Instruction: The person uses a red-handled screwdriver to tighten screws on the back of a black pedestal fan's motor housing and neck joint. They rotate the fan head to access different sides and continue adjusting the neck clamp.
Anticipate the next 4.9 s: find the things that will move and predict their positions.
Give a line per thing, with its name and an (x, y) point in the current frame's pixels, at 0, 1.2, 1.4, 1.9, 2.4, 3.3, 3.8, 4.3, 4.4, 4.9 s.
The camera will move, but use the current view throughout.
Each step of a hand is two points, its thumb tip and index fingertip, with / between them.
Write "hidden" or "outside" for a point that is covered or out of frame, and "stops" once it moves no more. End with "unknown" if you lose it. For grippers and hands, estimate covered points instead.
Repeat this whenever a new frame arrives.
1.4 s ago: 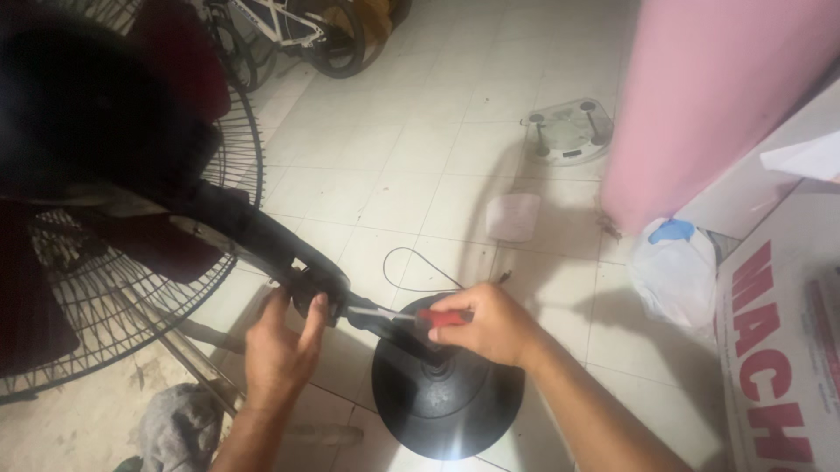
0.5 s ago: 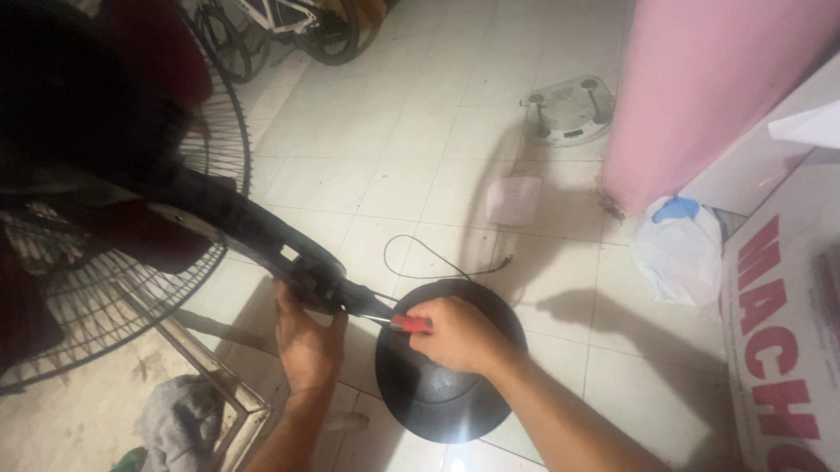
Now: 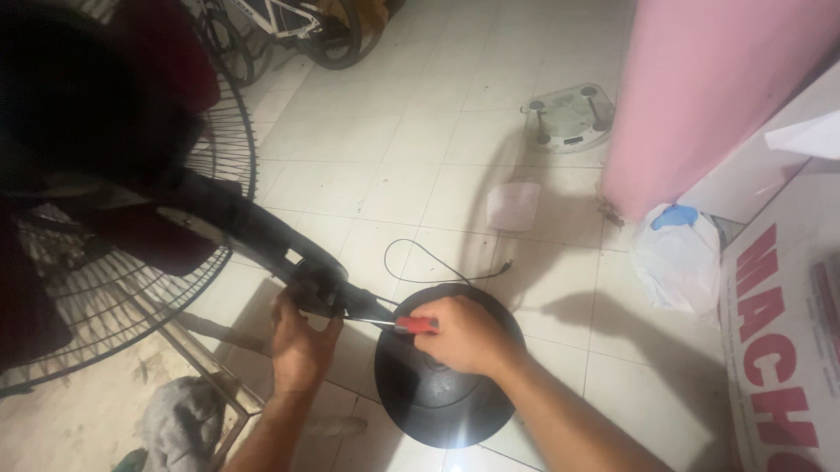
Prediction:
red-handled screwdriver: (402, 324) (419, 291) (418, 295) (419, 299) (408, 300) (411, 289) (408, 290) (409, 297) (410, 296) (406, 284)
black pedestal fan with dark red blades: (205, 201) (193, 218) (202, 211) (204, 206) (174, 241) (184, 265) (178, 207) (209, 191) (216, 185) (205, 185)
left hand: (342, 313)/(301, 285) (326, 297)/(303, 274) (326, 288)/(316, 274) (352, 302)/(307, 256) (265, 305)/(285, 290) (313, 260)/(334, 294) (307, 263)/(323, 282) (308, 285)/(327, 281) (303, 289)/(328, 286) (318, 299)/(273, 269)
right hand: (420, 340)/(407, 326) (440, 311)/(425, 290) (434, 312)/(423, 289) (435, 312)/(420, 294) (424, 314)/(415, 290) (426, 306)/(415, 283) (424, 309)/(411, 285) (430, 313)/(416, 288) (429, 314)/(415, 288) (426, 304)/(412, 277)

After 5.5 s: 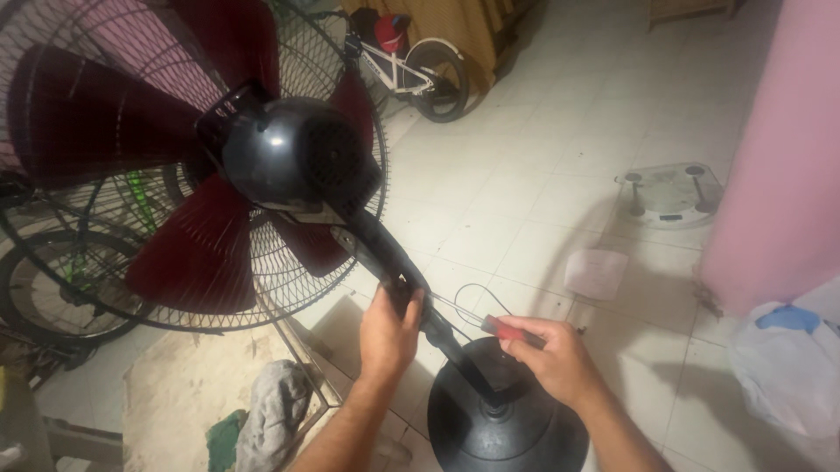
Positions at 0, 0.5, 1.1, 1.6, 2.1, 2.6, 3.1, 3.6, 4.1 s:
red-handled screwdriver: (491, 325) (497, 321) (490, 319) (493, 319) (491, 322) (494, 318) (494, 322) (490, 324) (494, 307)
black pedestal fan with dark red blades: (360, 226) (358, 222) (356, 223) (357, 228) (352, 227) (353, 231) (348, 234) (345, 234) (353, 233)
left hand: (419, 293)/(404, 282) (417, 305)/(399, 280) (426, 313)/(414, 289) (424, 306)/(413, 289) (420, 302)/(411, 289) (425, 307)/(405, 290) (419, 306)/(408, 289) (416, 298)/(406, 291) (398, 284)/(368, 272)
right hand: (508, 344)/(498, 321) (508, 337)/(502, 315) (504, 337)/(492, 310) (503, 333)/(494, 314) (504, 336)/(490, 316) (506, 330)/(495, 313) (509, 334)/(495, 316) (502, 339)/(491, 316) (510, 323)/(495, 300)

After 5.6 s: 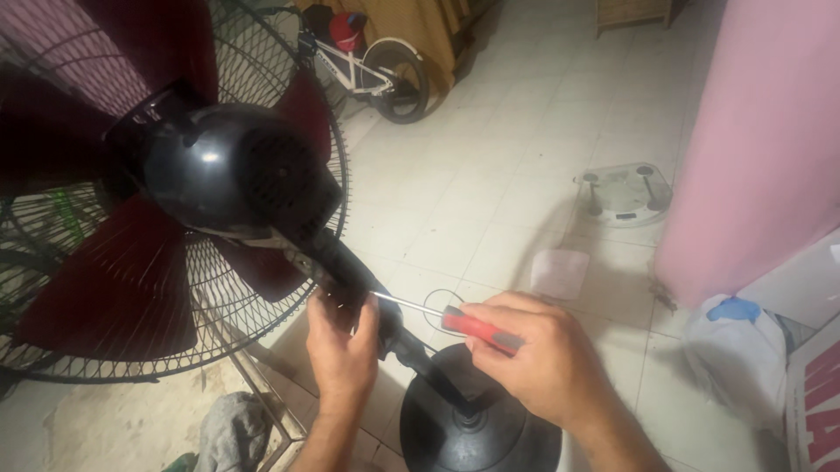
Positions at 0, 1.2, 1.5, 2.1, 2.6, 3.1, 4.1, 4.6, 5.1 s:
red-handled screwdriver: (451, 319) (436, 317) (434, 312) (436, 317) (436, 324) (434, 327) (443, 321) (444, 326) (452, 327)
black pedestal fan with dark red blades: (315, 246) (323, 252) (320, 252) (332, 254) (336, 257) (336, 255) (336, 258) (341, 259) (350, 261)
left hand: (370, 301)/(343, 281) (369, 297)/(341, 282) (365, 293)/(341, 284) (371, 291)/(347, 284) (377, 292)/(353, 286) (378, 291)/(351, 285) (381, 280)/(349, 273) (386, 284)/(366, 281) (392, 282)/(370, 280)
right hand: (473, 341)/(459, 309) (454, 339)/(449, 301) (453, 324)/(455, 311) (462, 342)/(461, 318) (454, 343)/(464, 331) (454, 328)/(446, 337) (457, 337)/(462, 318) (457, 350)/(454, 324) (467, 341)/(453, 328)

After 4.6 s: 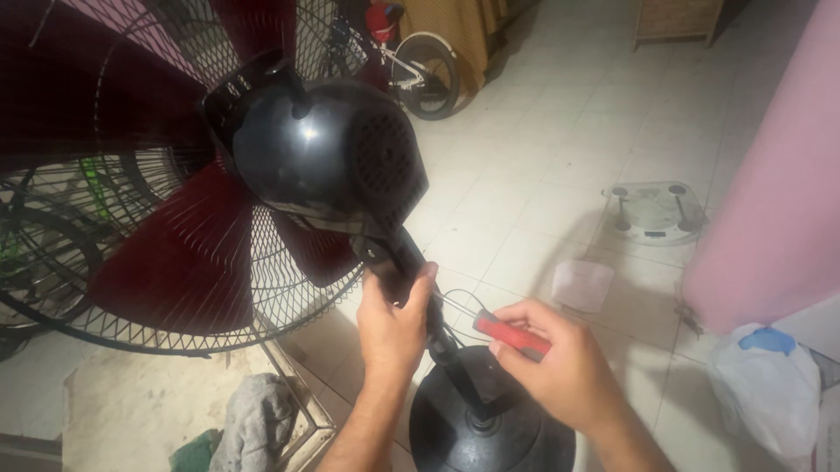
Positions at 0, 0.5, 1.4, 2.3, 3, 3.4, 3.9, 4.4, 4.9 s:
red-handled screwdriver: (486, 323) (492, 325) (497, 315) (490, 315) (492, 317) (493, 313) (494, 312) (495, 306) (507, 302)
black pedestal fan with dark red blades: (387, 243) (396, 246) (397, 240) (393, 239) (394, 242) (387, 239) (390, 237) (393, 232) (403, 235)
left hand: (430, 273)/(408, 268) (438, 272)/(412, 268) (445, 304)/(437, 302) (451, 286)/(455, 300) (455, 288)/(464, 306) (451, 287)/(456, 304) (403, 273)/(384, 279) (367, 246)/(390, 230) (412, 254)/(412, 225)
right hand: (497, 348)/(495, 322) (508, 341)/(492, 326) (525, 321)/(508, 315) (530, 337)/(519, 337) (530, 330)/(529, 360) (521, 335)/(524, 326) (524, 326)/(511, 331) (515, 337)/(520, 311) (526, 331)/(543, 304)

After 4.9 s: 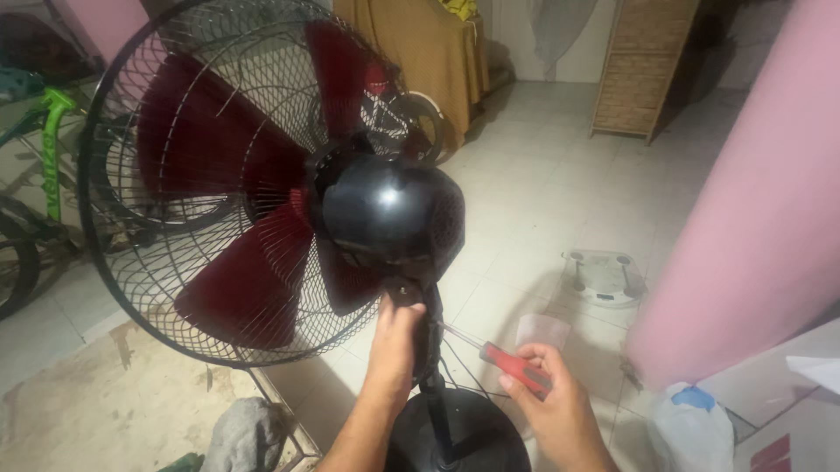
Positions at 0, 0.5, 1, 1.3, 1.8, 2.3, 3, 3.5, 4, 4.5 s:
left hand: (418, 306)/(416, 280) (433, 317)/(421, 284) (437, 318)/(418, 286) (438, 316)/(419, 284) (441, 318)/(422, 291) (439, 322)/(419, 295) (439, 324)/(424, 299) (439, 323)/(420, 295) stops
right hand: (507, 380)/(520, 356) (523, 380)/(516, 365) (526, 376)/(525, 362) (524, 376)/(522, 368) (526, 378)/(523, 368) (528, 373)/(522, 367) (519, 387)/(518, 371) stops

